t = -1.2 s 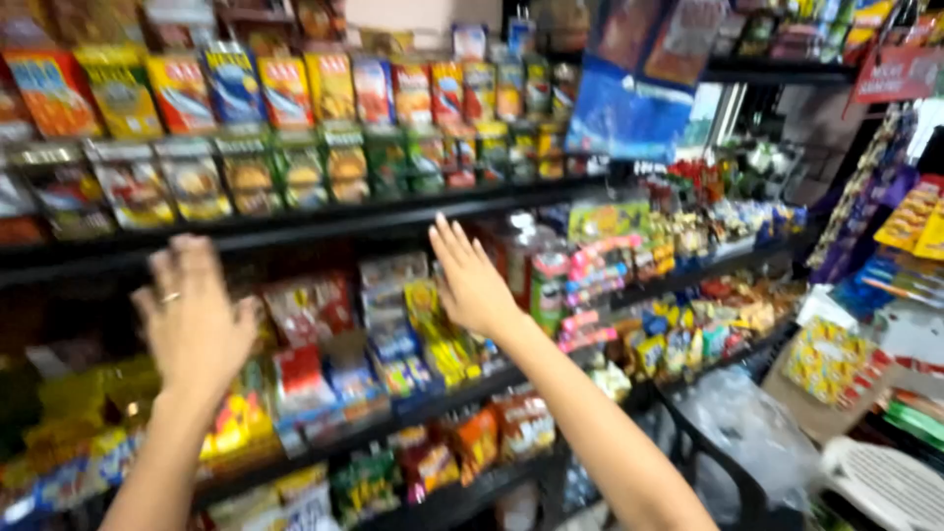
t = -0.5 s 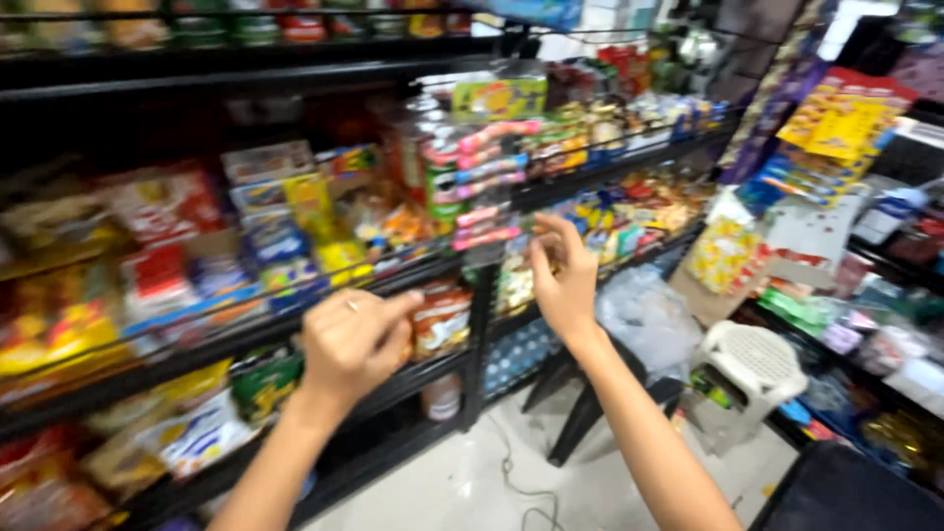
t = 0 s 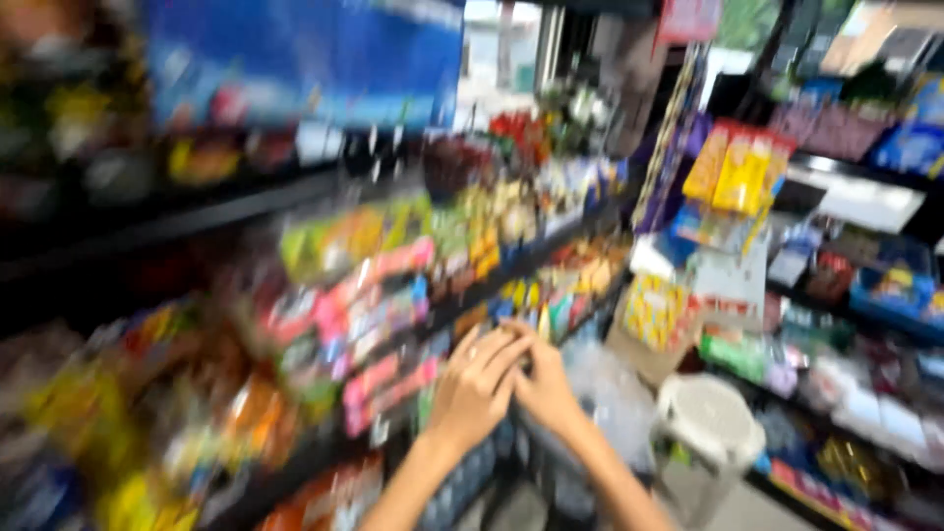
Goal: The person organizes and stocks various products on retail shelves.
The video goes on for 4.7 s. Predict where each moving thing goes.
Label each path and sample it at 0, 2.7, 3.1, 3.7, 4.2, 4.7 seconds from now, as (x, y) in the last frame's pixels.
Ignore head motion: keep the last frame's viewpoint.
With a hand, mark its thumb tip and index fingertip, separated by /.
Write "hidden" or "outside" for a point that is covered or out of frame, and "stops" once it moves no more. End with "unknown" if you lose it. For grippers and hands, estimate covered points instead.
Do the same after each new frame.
left hand: (514, 371)/(528, 341) (364, 260)/(364, 258) (542, 204)/(545, 193) (522, 233)/(519, 228) (518, 236)/(516, 232) (530, 225)/(528, 219)
right hand: (513, 367)/(505, 327) (563, 198)/(563, 177) (557, 174)/(558, 160) (513, 146)/(505, 144) (509, 152)/(506, 141) (479, 174)/(471, 165)

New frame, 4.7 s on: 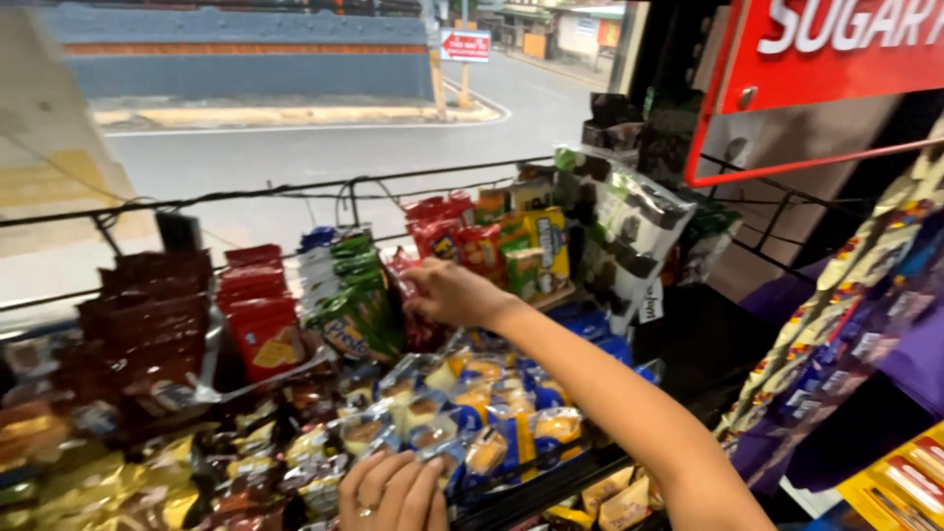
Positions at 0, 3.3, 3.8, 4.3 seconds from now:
cream Nips candy strip: (841, 295) (810, 309) (751, 294) (781, 291)
right hand: (410, 306)/(404, 285) (821, 212)/(883, 196) (815, 187)/(827, 169) (837, 137)/(824, 130)

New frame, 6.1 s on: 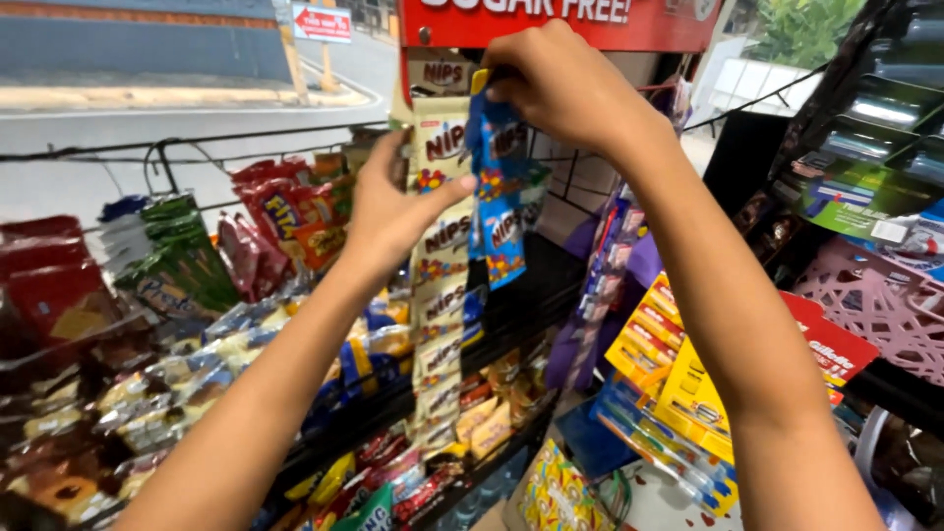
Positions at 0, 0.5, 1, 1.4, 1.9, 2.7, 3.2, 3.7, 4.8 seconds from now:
cream Nips candy strip: (440, 273) (442, 266) (418, 279) (394, 256) (397, 258) (388, 258) (388, 258) (364, 342) (364, 342)
blue Nips candy strip: (501, 184) (447, 149) stops
clear strip of small pink packets: (605, 273) (605, 273) (613, 252) (572, 244) (535, 248) (479, 252) (440, 303) stops
Colgate toothbrush strip: (602, 236) (602, 236) (633, 206) (589, 176) (555, 202) (524, 193) (528, 199) (537, 200) (495, 202)
left hand: (470, 176)/(427, 130) (478, 159)/(471, 156) (449, 167)/(444, 174) (420, 155)/(422, 152) (422, 154)/(422, 147) (409, 156)/(406, 147) (402, 160)/(393, 153) (367, 178)/(318, 137) (282, 66)/outside
right hand: (502, 95)/(494, 74) (602, 37)/(604, 28) (630, 163)/(684, 157) (591, 141)/(630, 130) (554, 135)/(594, 118) (520, 138)/(532, 105) (565, 104)/(573, 102) (547, 136)/(551, 127) (581, 15)/outside

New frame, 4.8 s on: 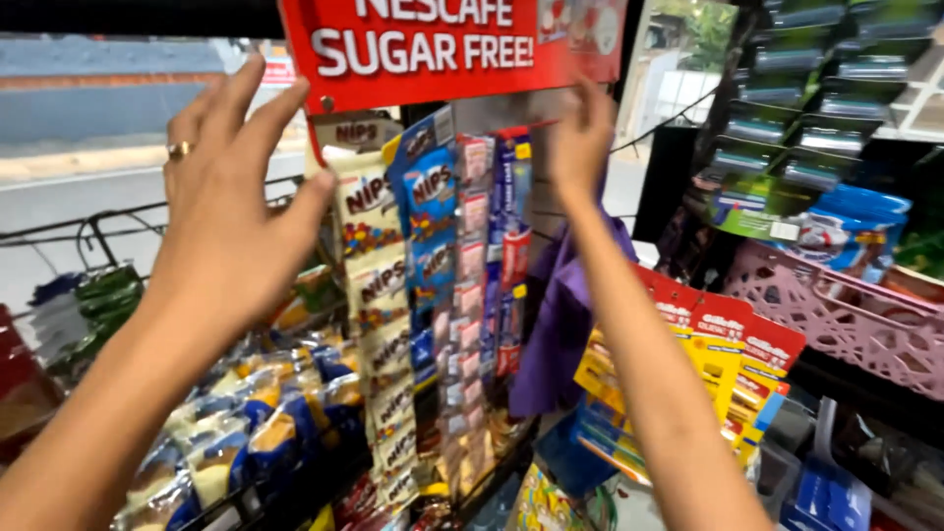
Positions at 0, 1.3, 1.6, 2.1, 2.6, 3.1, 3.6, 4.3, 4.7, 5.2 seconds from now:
mostly empty yellow Gillette blade card: (693, 361) (693, 361) (693, 361) (693, 361) (702, 378) (716, 351) (679, 336) (692, 362) (679, 360) (693, 350)
full yellow Gillette blade card: (755, 383) (755, 383) (755, 383) (755, 383) (755, 383) (755, 383) (755, 383) (734, 395) (710, 385) (793, 388)
left hand: (325, 192)/(302, 95) outside outside outside (700, 480)/(642, 419) (698, 420)/(625, 339) (647, 401)/(584, 331) (660, 427)/(619, 339) (636, 427)/(610, 346) (684, 425)/(619, 342)
right hand: (561, 106)/(572, 87) outside outside outside outside (825, 527)/(808, 509) (747, 519)/(730, 505) (652, 455)/(673, 424) (601, 502)/(621, 456) (748, 502)/(770, 479)

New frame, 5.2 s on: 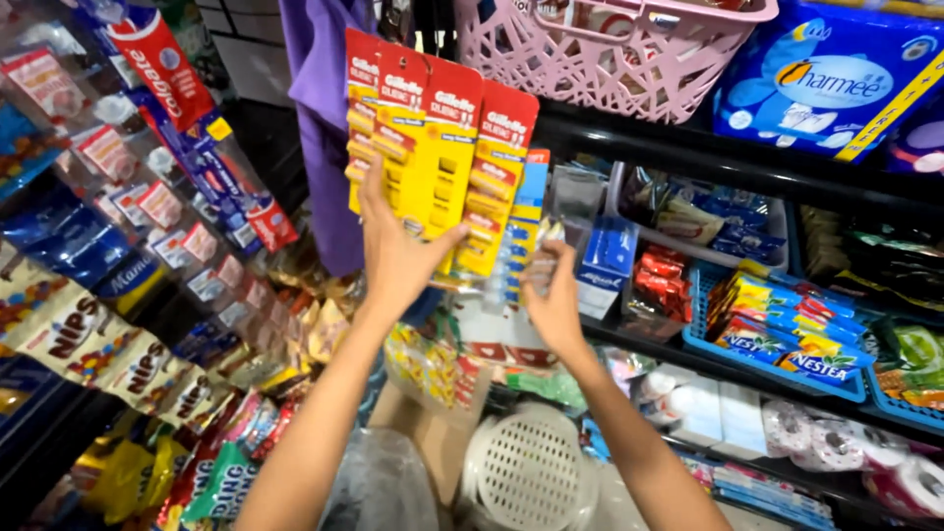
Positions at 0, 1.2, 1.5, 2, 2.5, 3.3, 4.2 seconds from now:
mostly empty yellow Gillette blade card: (422, 148) (441, 150) stops
white display card with red packets: (501, 332) (512, 327) (510, 347) (520, 345) hidden hidden hidden
left hand: (462, 230)/(372, 158) (452, 331)/(429, 317) (461, 360)/(440, 349) (487, 349)/(470, 334) (351, 16)/outside outside (629, 43)/(612, 1)
right hand: (531, 276)/(546, 250) (551, 338)/(546, 330) (544, 355)/(538, 347) (554, 367)/(551, 343) (605, 24)/outside outside (732, 55)/(727, 34)

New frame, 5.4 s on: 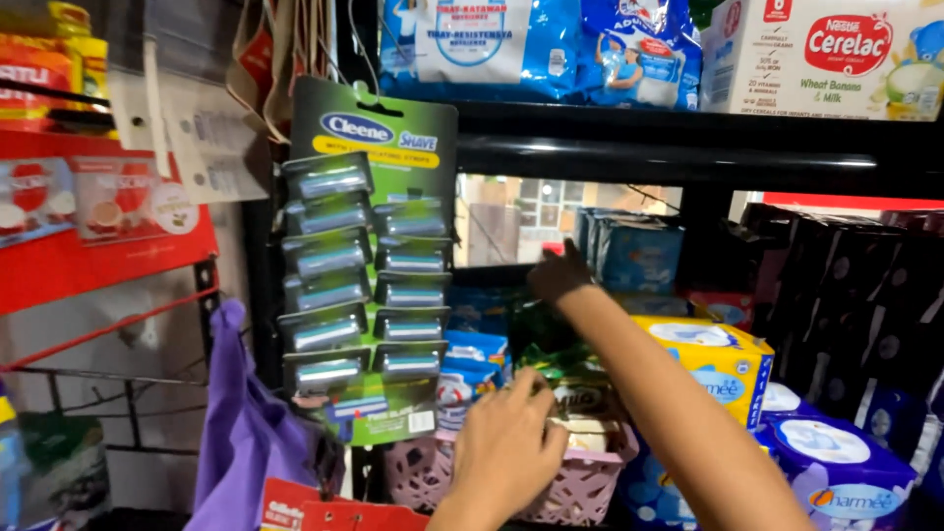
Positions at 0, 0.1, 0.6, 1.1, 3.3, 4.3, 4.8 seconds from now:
green Milo sachet strip: (549, 317) (548, 304) (571, 274) (571, 290) (591, 337) (587, 324) (583, 330)
left hand: (558, 423)/(545, 409) (557, 426)/(546, 409) (571, 369)/(571, 354) (597, 334)/(576, 316) (580, 363)/(571, 326) (601, 364)/(578, 305) (633, 287)/(638, 263)
right hand: (542, 283)/(541, 283) (554, 268)/(552, 268) (592, 249)/(591, 230) (571, 253)/(555, 230) (553, 332)/(539, 325) (588, 320)/(577, 315) (699, 292)/(642, 267)

